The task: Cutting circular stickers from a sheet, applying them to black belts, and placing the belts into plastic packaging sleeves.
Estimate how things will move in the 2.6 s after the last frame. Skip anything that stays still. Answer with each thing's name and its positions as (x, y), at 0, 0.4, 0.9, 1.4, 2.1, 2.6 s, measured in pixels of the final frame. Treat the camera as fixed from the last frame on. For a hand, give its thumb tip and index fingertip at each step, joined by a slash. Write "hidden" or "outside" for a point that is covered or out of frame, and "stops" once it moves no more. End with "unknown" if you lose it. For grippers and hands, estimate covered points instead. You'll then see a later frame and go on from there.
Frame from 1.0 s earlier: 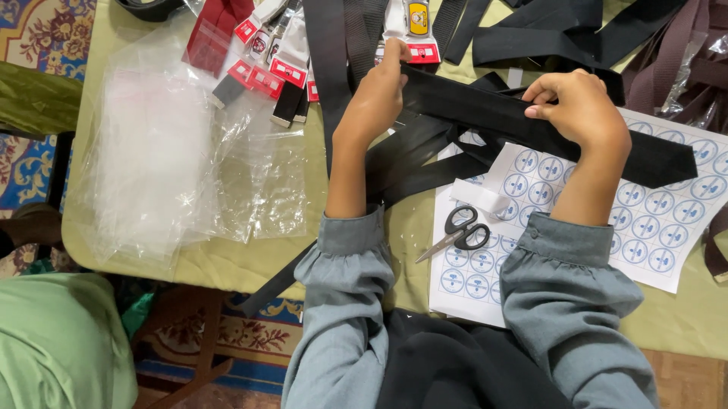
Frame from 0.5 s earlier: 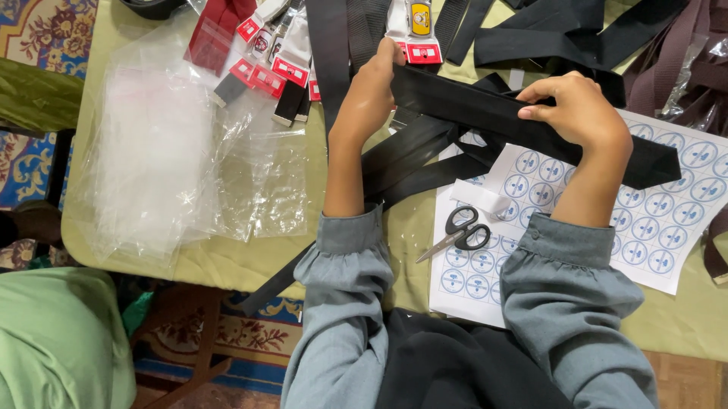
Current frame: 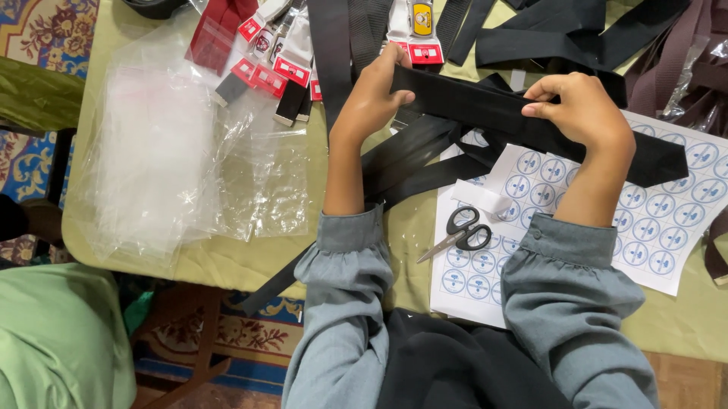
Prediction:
black fabric strip with pointed end: (537, 126) (532, 125) (520, 126) (523, 124) (608, 150) (541, 119)
left hand: (408, 96)/(407, 72) (407, 87)/(397, 56) (397, 92)/(394, 74) (408, 84)/(407, 39) (498, 97)/(513, 27) (529, 128)/(512, 28)
right hand: (526, 111)/(526, 104) (525, 110)/(524, 99) (510, 113)/(511, 107) (517, 77)/(514, 60) (500, 80)/(513, 71) (575, 59)/(558, 57)

